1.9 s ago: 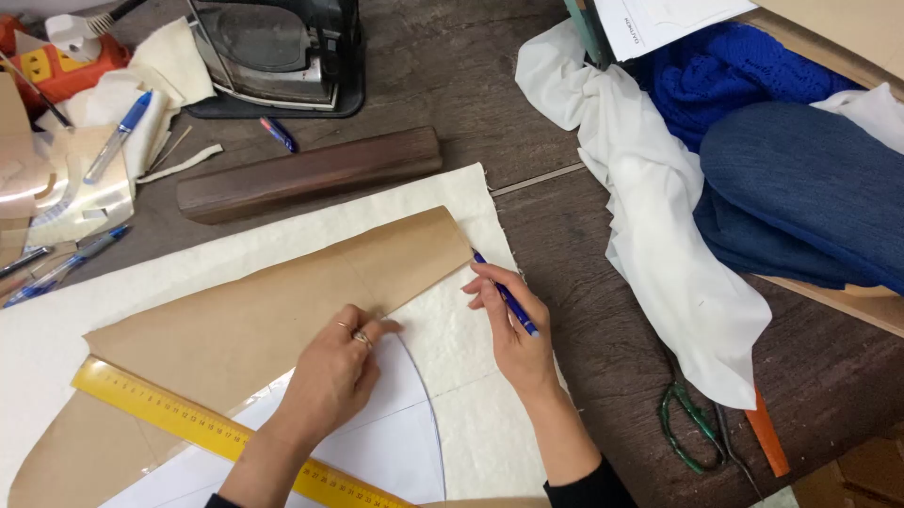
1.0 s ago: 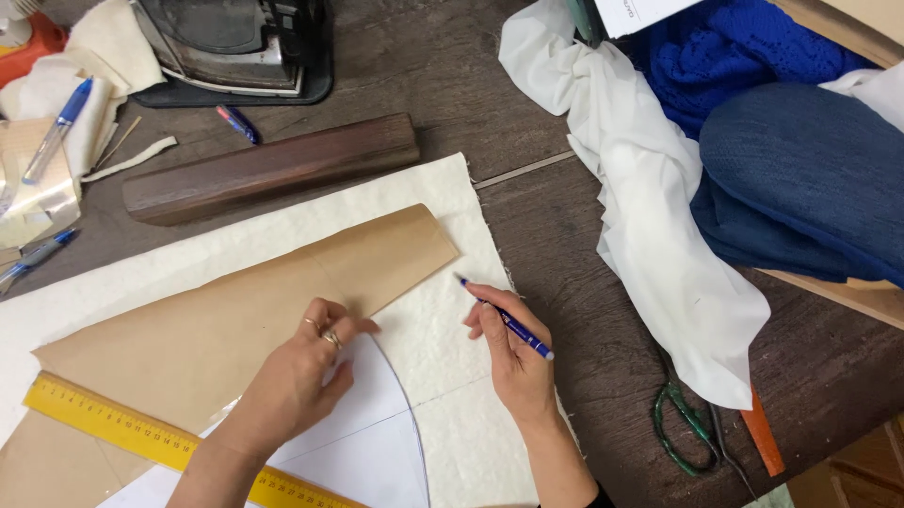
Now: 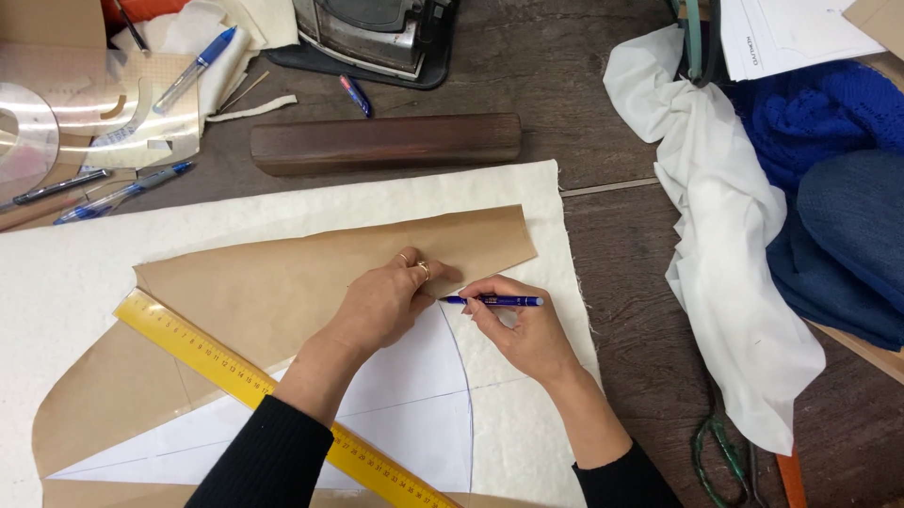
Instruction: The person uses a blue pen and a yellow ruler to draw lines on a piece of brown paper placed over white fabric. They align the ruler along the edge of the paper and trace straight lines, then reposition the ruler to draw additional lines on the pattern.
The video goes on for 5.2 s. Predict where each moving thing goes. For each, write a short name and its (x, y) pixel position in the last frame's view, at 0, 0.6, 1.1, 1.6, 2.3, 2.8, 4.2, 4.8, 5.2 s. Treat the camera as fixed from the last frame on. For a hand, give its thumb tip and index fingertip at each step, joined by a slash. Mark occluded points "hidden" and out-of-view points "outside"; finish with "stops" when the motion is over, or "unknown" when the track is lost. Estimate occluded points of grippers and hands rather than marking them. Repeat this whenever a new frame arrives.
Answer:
dark blue pen: (492, 301) (489, 297) (492, 298) (504, 293) (515, 293) (506, 293) (547, 274) (522, 285) (551, 272)
left hand: (427, 300)/(454, 278) (427, 300)/(463, 271) (431, 296)/(463, 267) (430, 292)/(463, 267) (448, 283)/(468, 271) (450, 279)/(486, 259) (461, 279)/(491, 261) (472, 274)/(500, 262) (472, 273)/(502, 260)
right hand: (469, 304)/(462, 297) (468, 301)/(462, 294) (473, 300)/(465, 293) (481, 295)/(475, 288) (492, 293)/(486, 287) (485, 292)/(479, 289) (525, 275)/(517, 272) (499, 283)/(493, 280) (526, 273)/(519, 269)

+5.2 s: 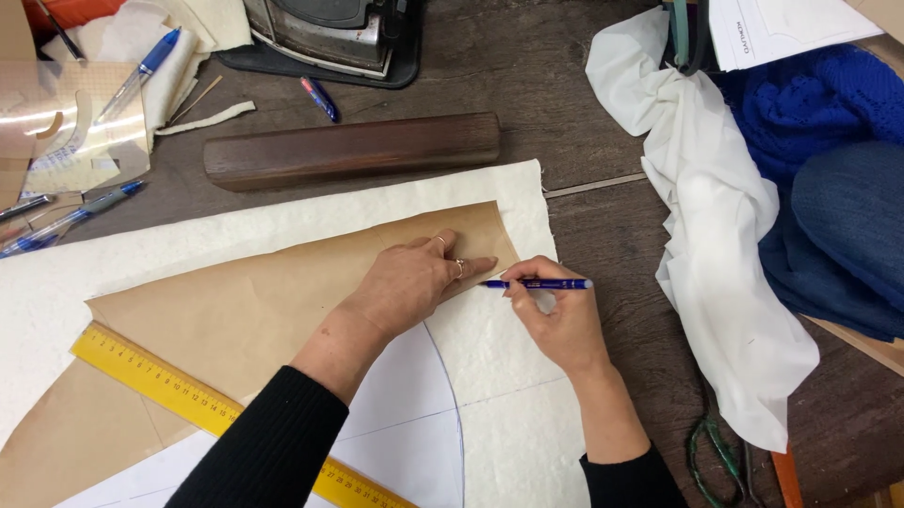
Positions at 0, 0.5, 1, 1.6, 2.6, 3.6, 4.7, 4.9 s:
dark blue pen: (537, 284) (549, 281) (541, 284) (562, 271) (579, 264) (588, 259) (586, 274) (596, 274)
left hand: (456, 283)/(487, 268) (467, 279)/(486, 271) (477, 277)/(501, 263) (479, 278)/(504, 263) (484, 275)/(506, 266) (478, 275)/(502, 264) (483, 278)/(511, 259) (483, 278)/(510, 259)
right hand: (511, 286)/(503, 282) (523, 281)/(516, 278) (515, 284)/(510, 281) (531, 272)/(526, 269) (554, 265)/(546, 260) (565, 259)/(557, 254) (563, 269)/(556, 264) (570, 267)/(564, 264)

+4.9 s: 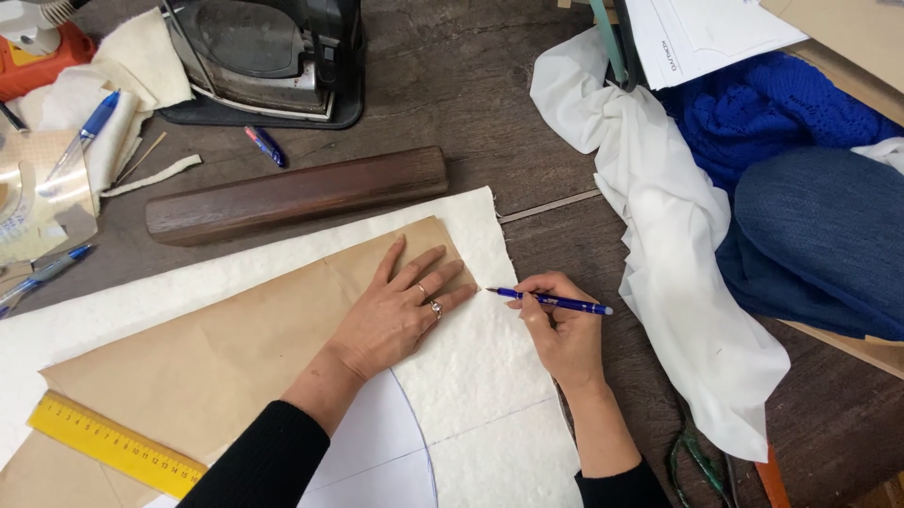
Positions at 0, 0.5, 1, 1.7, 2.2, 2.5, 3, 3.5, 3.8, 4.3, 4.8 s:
dark blue pen: (551, 301) (566, 329) (543, 334) (313, 383) outside outside outside (154, 117) (468, 395) outside outside
large transparent curved pattern ruler: (14, 198) (14, 198) (14, 198) (14, 198) (14, 198) (14, 198) outside (159, 167) (325, 313) (297, 501) outside
left hand: (443, 311)/(469, 290) (443, 306)/(467, 288) (315, 399)/(341, 358) outside outside outside outside outside outside outside outside
right hand: (525, 295)/(519, 293) (538, 316)/(528, 304) (516, 327)/(498, 301) (281, 396)/(266, 374) (5, 240)/outside (6, 182)/outside outside (139, 150)/(140, 143) (415, 392)/(434, 380) outside outside

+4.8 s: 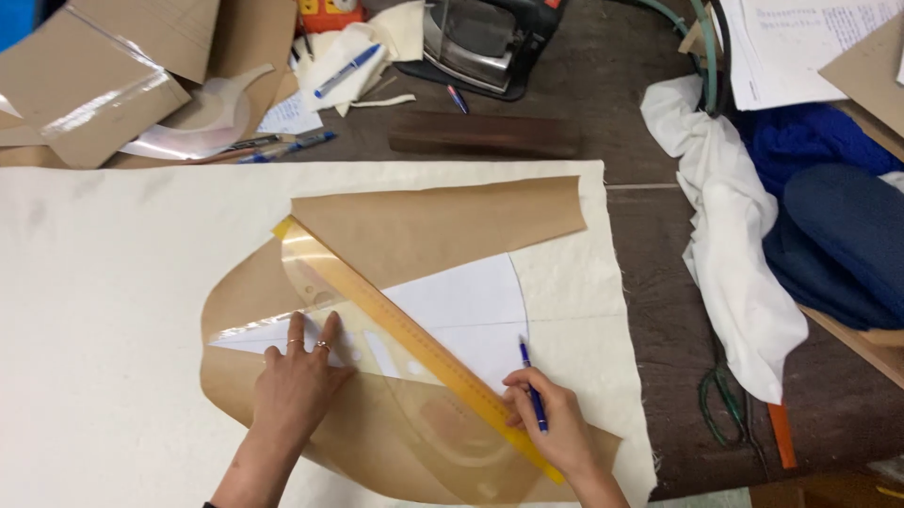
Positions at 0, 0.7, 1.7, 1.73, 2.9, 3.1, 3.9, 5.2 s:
dark blue pen: (533, 384) (578, 428) (597, 434) (599, 434) (629, 433) (638, 429) (669, 386) (647, 343)
yellow straight ruler: (411, 340) (411, 340) (424, 333) (429, 331) (476, 321) (466, 307) (558, 298) (571, 302)
large transparent curved pattern ruler: (403, 370) (411, 372) (414, 369) (415, 369) (444, 250) stops
left hand: (352, 368)/(331, 315) (361, 385)/(329, 313) (361, 381)/(329, 311) (361, 382)/(329, 312) (367, 332)/(342, 288) (472, 289)/(448, 279) (516, 244)/(513, 261) (571, 219)/(573, 179)
right hand: (516, 389)/(508, 389) (556, 450)/(553, 432) (565, 459)/(575, 432) (567, 458)/(577, 432) (606, 440)/(601, 437) (621, 455)/(621, 450) (640, 392)/(644, 371) (616, 341)/(631, 323)

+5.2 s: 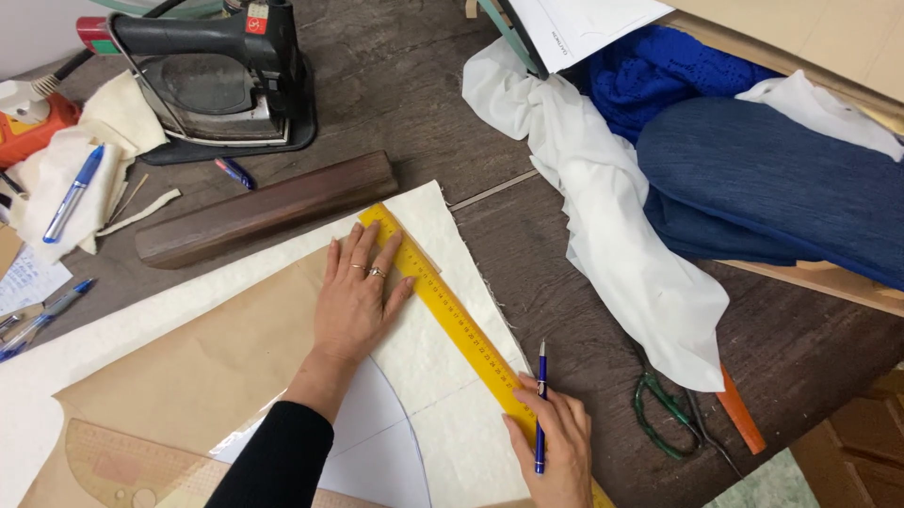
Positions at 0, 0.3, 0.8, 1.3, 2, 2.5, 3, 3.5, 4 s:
dark blue pen: (541, 408) (543, 404) (541, 397) (557, 404) (210, 386) (288, 285) (350, 267) stops
yellow straight ruler: (473, 346) (476, 342) (464, 321) (470, 324) (182, 405) (206, 335) (198, 335) stops
left hand: (412, 281)/(396, 232) (413, 280)/(398, 232) (340, 306)/(297, 263) (293, 342)/(254, 298) (115, 463)/(69, 415) (137, 395)/(116, 366) (132, 416)/(109, 384) stops
right hand: (507, 416)/(516, 390) (511, 411)/(519, 387) (510, 405)/(515, 385) (524, 410)/(529, 389) (216, 403)/(190, 403) (285, 313)/(261, 296) (334, 288)/(325, 269) (337, 274)/(327, 263) (335, 276)/(326, 267)

